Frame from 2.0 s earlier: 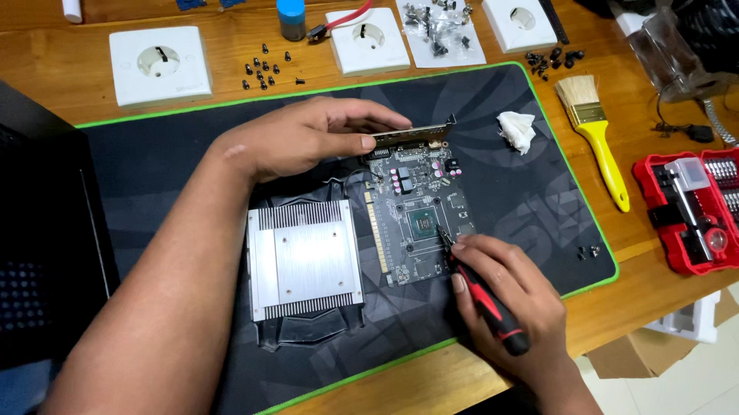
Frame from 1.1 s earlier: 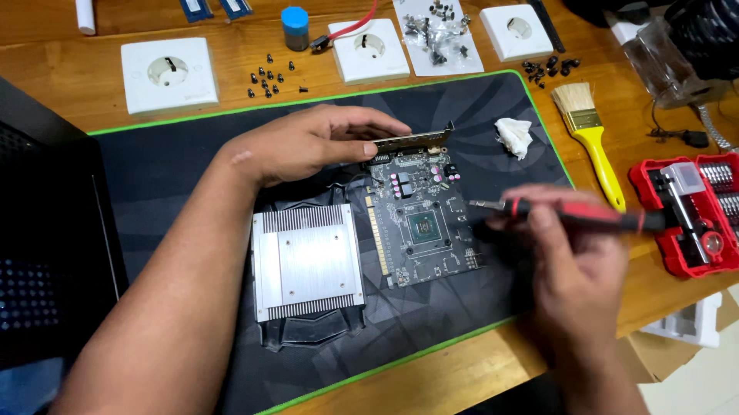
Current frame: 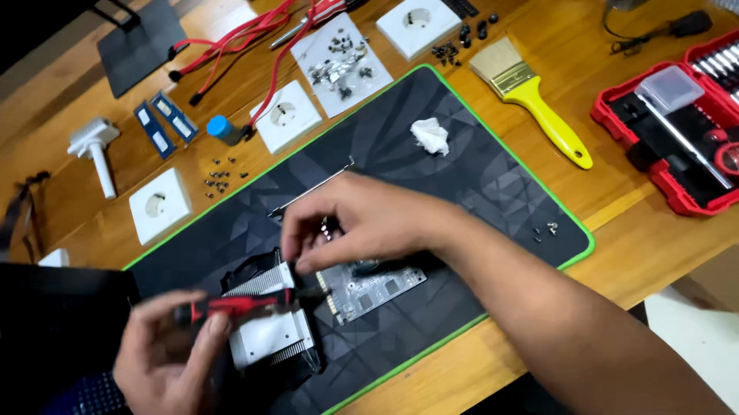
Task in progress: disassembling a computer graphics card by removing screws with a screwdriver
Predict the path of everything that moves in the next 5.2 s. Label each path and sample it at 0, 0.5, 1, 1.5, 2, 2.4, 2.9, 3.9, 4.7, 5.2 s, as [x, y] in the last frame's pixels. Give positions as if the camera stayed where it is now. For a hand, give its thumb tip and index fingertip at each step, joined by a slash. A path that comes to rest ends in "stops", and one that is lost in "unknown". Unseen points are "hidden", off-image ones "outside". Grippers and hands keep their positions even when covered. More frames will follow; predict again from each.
red and black screwdriver: [248, 304] [240, 297] [261, 319] [321, 318] [318, 315] [315, 317] [311, 316] [315, 295] [315, 314] [314, 298]
left hand: [224, 317]/[197, 299] [211, 310]/[193, 296] [286, 303]/[276, 292] [323, 332]/[308, 317] [321, 330]/[311, 316] [318, 337]/[308, 316] [315, 334]/[308, 308] [323, 312]/[315, 300] [316, 333]/[307, 318] [325, 320]/[320, 301]
right hand: [302, 270]/[291, 261] [294, 293]/[291, 277] [285, 258]/[288, 255] [332, 175]/[333, 181] [344, 185]/[336, 196] [342, 183]/[339, 196] [332, 184]/[336, 196] [343, 181]/[338, 195] stops

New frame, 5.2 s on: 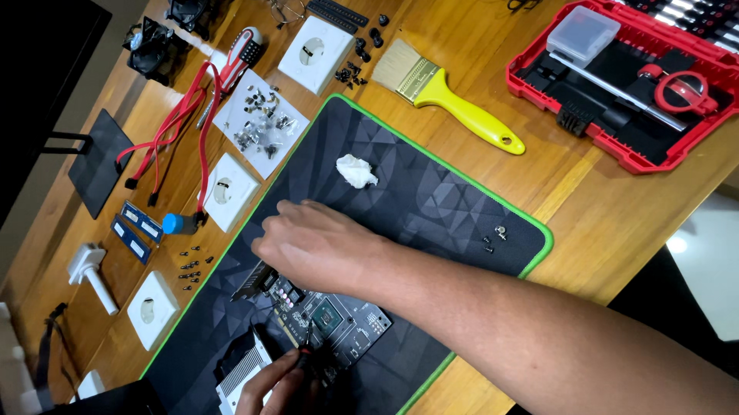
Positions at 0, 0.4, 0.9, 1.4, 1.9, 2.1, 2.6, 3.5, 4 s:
red and black screwdriver: [300, 367] [306, 371] [313, 377] [318, 371] [320, 368] [315, 372] [303, 371] [241, 402] [201, 366]
right hand: [290, 243]/[285, 260] [289, 243]/[287, 260] [292, 243]/[287, 259] [288, 242]/[285, 259] [288, 243]/[287, 260] [288, 243]/[287, 260] [291, 243]/[285, 259] [252, 388]/[234, 382] [259, 375]/[235, 355]

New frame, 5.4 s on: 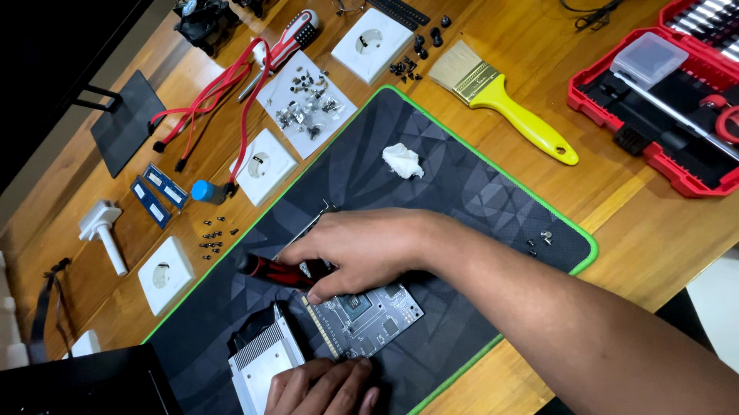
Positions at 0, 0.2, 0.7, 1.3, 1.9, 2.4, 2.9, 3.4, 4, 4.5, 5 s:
red and black screwdriver: [289, 277] [287, 278] [288, 271] [292, 272] [293, 263] [295, 261] [282, 255] [274, 265] [272, 276] [241, 267] [253, 239]
left hand: [377, 384]/[370, 359] [378, 382]/[371, 360] [378, 380]/[372, 359] [375, 376]/[369, 360] [374, 368]/[368, 356] [376, 373]/[369, 358] [364, 368]/[360, 355] [240, 276]/[211, 244] [246, 281]/[219, 256] [198, 285]/[181, 282] [217, 258]/[212, 257]
right hand: [313, 302]/[315, 279] [315, 300]/[316, 281] [320, 291]/[319, 277] [324, 288]/[320, 280] [323, 287]/[324, 268] [327, 283]/[327, 266] [309, 287]/[320, 262] [300, 310]/[319, 269] [305, 313]/[312, 282] [299, 262]/[291, 249] [299, 224]/[287, 211]

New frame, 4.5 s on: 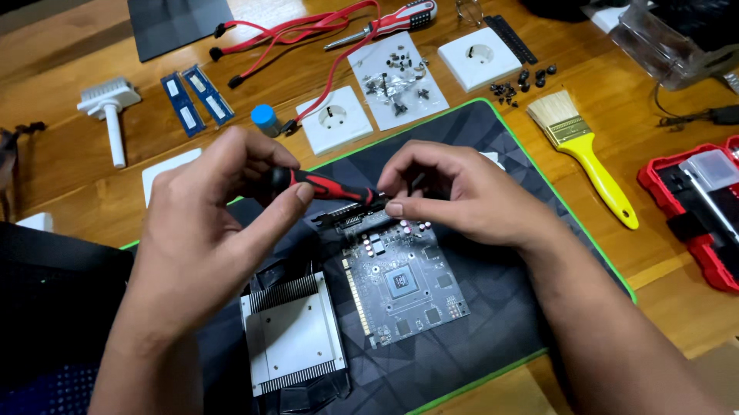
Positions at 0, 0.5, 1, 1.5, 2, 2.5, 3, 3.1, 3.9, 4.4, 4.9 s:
red and black screwdriver: [341, 191] [344, 172] [359, 187] [389, 168] [457, 127] [434, 140] [408, 166] [406, 170] [401, 178] stops
left hand: [305, 189]/[287, 179] [302, 175]/[292, 173] [313, 181]/[313, 206] [322, 187]/[336, 203] [328, 203]/[342, 193] [335, 219]/[352, 212] stops
right hand: [388, 211]/[383, 196] [396, 176]/[385, 159] [403, 194]/[392, 163] [425, 153]/[410, 93] [451, 122]/[432, 114] [433, 123]/[423, 145] [388, 183]/[396, 181] [384, 189]/[392, 190] [379, 202]/[389, 202] stops

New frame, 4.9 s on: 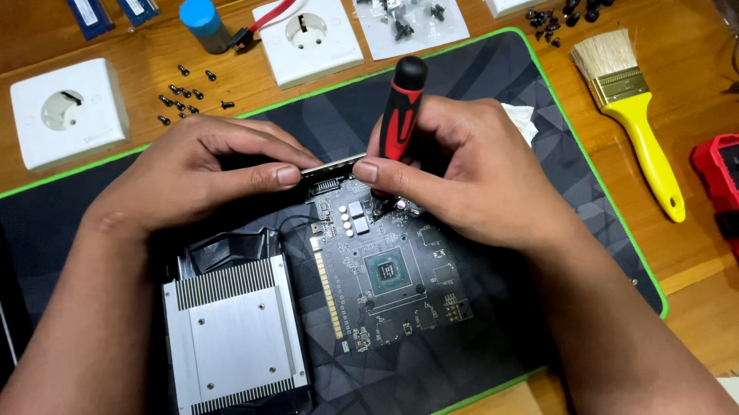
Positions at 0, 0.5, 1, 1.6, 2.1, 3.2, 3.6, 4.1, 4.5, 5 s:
red and black screwdriver: [396, 134] [395, 136] [395, 138] [389, 151] [399, 143] [394, 150] [394, 150] [401, 141] [398, 141] [394, 153]
left hand: [295, 184]/[317, 172] [300, 199]/[321, 175] [301, 193]/[319, 174] [299, 187]/[314, 173] [302, 202]/[319, 183] stops
right hand: [359, 169]/[373, 169] [359, 172]/[373, 172] [358, 174]/[372, 172] [355, 185]/[366, 176] [360, 176]/[375, 180] [354, 185]/[371, 181] [354, 188]/[371, 182] [359, 175]/[374, 180] [359, 174]/[372, 179] [355, 187]/[367, 182]

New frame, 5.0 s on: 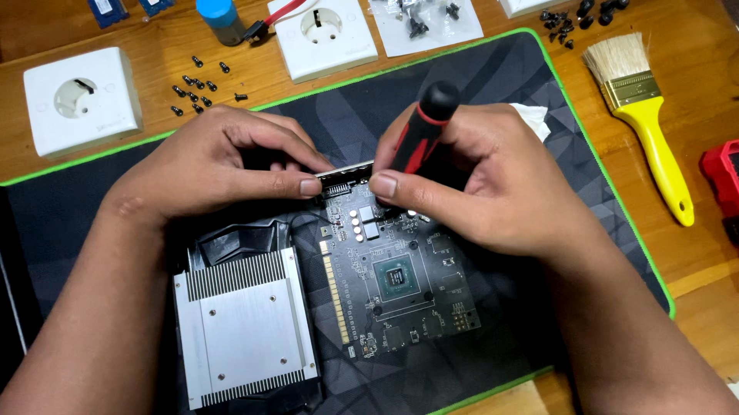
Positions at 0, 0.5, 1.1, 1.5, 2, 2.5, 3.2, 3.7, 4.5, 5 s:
red and black screwdriver: [413, 150] [424, 142] [414, 149] [418, 145] [412, 154] [415, 146] [420, 136] [421, 136] [415, 138] [419, 132]
right hand: [373, 183]/[385, 179] [380, 172]/[394, 179] [373, 178]/[385, 175] [378, 172]/[392, 174] [372, 187]/[386, 181] [378, 180]/[392, 177] [380, 162]/[394, 168] [381, 160]/[392, 163] [379, 170]/[397, 175] [382, 164]/[401, 169]

